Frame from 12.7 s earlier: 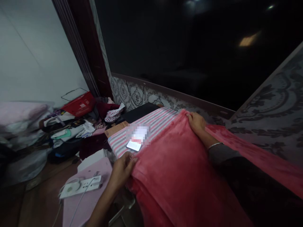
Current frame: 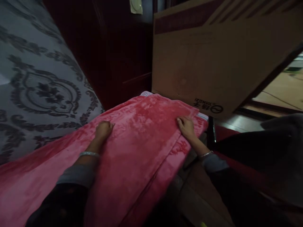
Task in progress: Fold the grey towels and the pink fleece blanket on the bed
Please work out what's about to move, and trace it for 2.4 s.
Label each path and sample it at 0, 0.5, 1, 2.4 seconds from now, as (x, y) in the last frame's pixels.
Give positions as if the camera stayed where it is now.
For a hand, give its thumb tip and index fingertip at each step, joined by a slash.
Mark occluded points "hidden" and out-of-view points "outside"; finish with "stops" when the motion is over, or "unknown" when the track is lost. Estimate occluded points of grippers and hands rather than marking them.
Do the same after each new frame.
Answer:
pink fleece blanket: (114, 161) (121, 154) (122, 148) (71, 183)
left hand: (113, 124)/(110, 126) (110, 118)/(107, 120) (115, 118)/(113, 117) (133, 198)/(139, 187)
right hand: (178, 119)/(175, 120) (178, 118)/(175, 119) (178, 118)/(176, 116) (193, 115)/(191, 111)

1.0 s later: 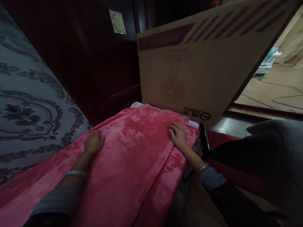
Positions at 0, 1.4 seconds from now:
pink fleece blanket: (111, 170) outside
left hand: (103, 134)/(101, 134) outside/(132, 222)
right hand: (170, 129)/(168, 127) (184, 124)/(182, 119)

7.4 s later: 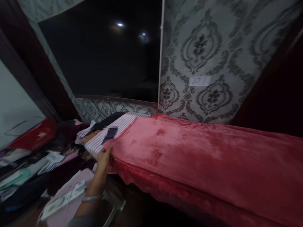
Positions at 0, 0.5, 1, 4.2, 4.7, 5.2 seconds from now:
pink fleece blanket: (223, 158) (247, 166) (262, 171) (261, 171) (271, 179) (261, 167)
left hand: (113, 147)/(111, 150) (192, 160)/(196, 157) (193, 174)/(204, 166) unknown

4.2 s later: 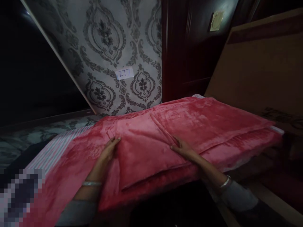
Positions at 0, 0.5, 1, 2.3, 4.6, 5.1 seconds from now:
pink fleece blanket: (182, 132) (187, 134) (181, 130) (178, 134) (176, 130) (177, 131)
right hand: (170, 147)/(168, 136) (168, 149)/(166, 136) (168, 146)/(161, 136) (167, 142)/(171, 144) (152, 121)/(149, 118) (153, 120)/(150, 117)

